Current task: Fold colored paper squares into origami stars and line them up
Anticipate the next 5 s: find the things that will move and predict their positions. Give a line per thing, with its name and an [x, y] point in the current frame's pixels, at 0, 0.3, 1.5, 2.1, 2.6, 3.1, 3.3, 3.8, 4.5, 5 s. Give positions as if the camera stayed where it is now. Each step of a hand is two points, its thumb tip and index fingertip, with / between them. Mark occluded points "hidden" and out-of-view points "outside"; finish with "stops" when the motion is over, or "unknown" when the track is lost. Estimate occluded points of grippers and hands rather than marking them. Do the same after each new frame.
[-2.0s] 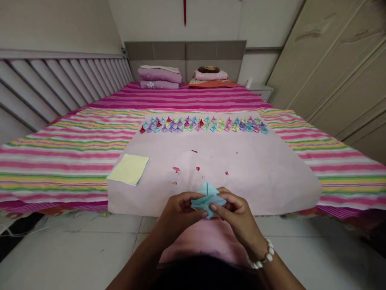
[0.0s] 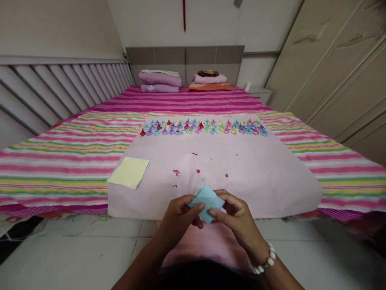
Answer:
left hand: [206, 204]/[205, 210] [199, 197]/[201, 215] [202, 215]/[192, 181] [197, 217]/[203, 212] [203, 211]/[208, 203] [205, 214]/[195, 184] [202, 213]/[193, 185] [203, 209]/[205, 210] [198, 210]/[206, 210] [198, 209]/[206, 211]
right hand: [211, 210]/[211, 206] [208, 210]/[212, 211] [215, 211]/[217, 209] [215, 212]/[216, 215] [211, 210]/[209, 208] [213, 201]/[209, 198] [215, 201]/[210, 195] [212, 202]/[210, 205] [217, 208]/[215, 211] [217, 207]/[214, 209]

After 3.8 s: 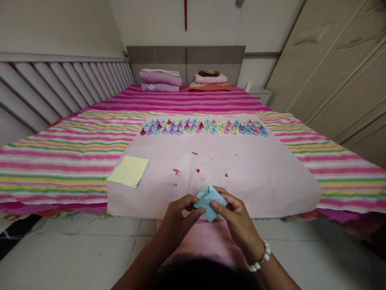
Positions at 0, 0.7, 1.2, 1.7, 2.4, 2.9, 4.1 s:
left hand: [203, 208]/[205, 209] [198, 208]/[207, 209] [198, 208]/[206, 209] [198, 207]/[204, 200] [206, 211]/[210, 203] [209, 212]/[206, 221] [204, 213]/[212, 207]
right hand: [213, 201]/[210, 204] [217, 207]/[216, 210] [218, 206]/[214, 207] [220, 206]/[217, 203] [214, 210]/[213, 192] [210, 211]/[211, 211] [217, 215]/[216, 212]

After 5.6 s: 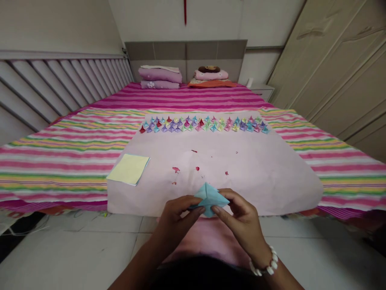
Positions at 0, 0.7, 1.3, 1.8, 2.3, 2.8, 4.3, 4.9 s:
light blue origami paper: [208, 199] [208, 203] [209, 205] [211, 199] [210, 222] [209, 193] [208, 205] [205, 193]
left hand: [204, 208]/[210, 208] [195, 209]/[206, 210] [203, 204]/[203, 194] [203, 194]/[200, 185] [206, 210]/[206, 219] [184, 180]/[198, 180] [205, 199]/[201, 202] [205, 196]/[206, 204]
right hand: [215, 207]/[215, 194] [220, 208]/[217, 210] [207, 205]/[212, 207] [208, 196]/[215, 201] [218, 216]/[208, 189] [214, 194]/[217, 195] [208, 199]/[210, 205] [212, 192]/[213, 199]

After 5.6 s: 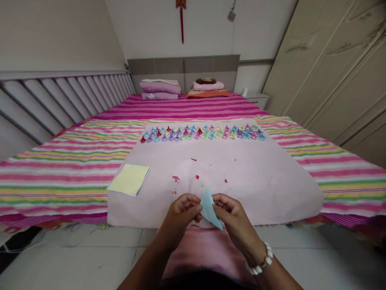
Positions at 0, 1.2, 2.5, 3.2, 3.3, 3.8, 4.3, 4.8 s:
light blue origami paper: [209, 209] [204, 203] [203, 200] [205, 209] [206, 210] [208, 210] [207, 207] [207, 205]
left hand: [202, 205]/[199, 204] [200, 205]/[208, 202] [202, 204]/[196, 195] [206, 209]/[204, 206] [206, 210]/[205, 207] [204, 209]/[208, 209] [205, 209]/[204, 205] [205, 213]/[207, 205]
right hand: [208, 205]/[207, 205] [211, 206]/[206, 199] [202, 208]/[205, 220] [210, 212]/[208, 201] [209, 214]/[208, 207] [213, 211]/[213, 208] [208, 211]/[210, 205] [211, 210]/[211, 203]

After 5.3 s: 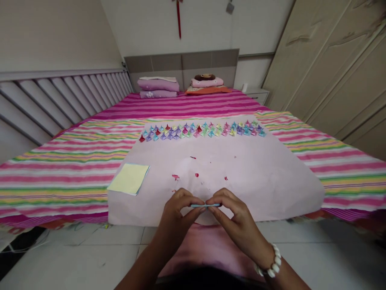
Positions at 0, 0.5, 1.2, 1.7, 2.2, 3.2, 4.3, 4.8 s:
left hand: [204, 207]/[205, 207] [206, 210]/[195, 216] [204, 207]/[204, 210] [204, 203]/[205, 202] [204, 204]/[207, 196] [206, 198]/[205, 209] [205, 206]/[198, 201] [207, 206]/[206, 205]
right hand: [212, 206]/[204, 203] [211, 209]/[218, 217] [213, 202]/[215, 211] [207, 205]/[204, 202] [209, 202]/[206, 200] [203, 209]/[207, 208] [208, 203]/[210, 194] [207, 206]/[210, 204]

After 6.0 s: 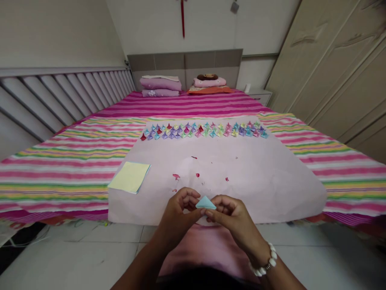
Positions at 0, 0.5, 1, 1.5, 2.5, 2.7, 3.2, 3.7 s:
light blue origami paper: [206, 204] [207, 201] [207, 205] [206, 203] [207, 203] [206, 195] [208, 178] [203, 166]
left hand: [206, 209]/[199, 199] [203, 203]/[201, 203] [206, 209]/[210, 202] [204, 204]/[209, 203] [206, 196]/[202, 204] [206, 189]/[202, 199] [206, 179]/[208, 179] [202, 165]/[204, 166]
right hand: [205, 213]/[208, 210] [208, 204]/[211, 207] [211, 209]/[215, 210] [209, 205]/[209, 200] [210, 195]/[215, 205] [207, 191]/[212, 198] [208, 173]/[211, 181] [207, 163]/[206, 164]

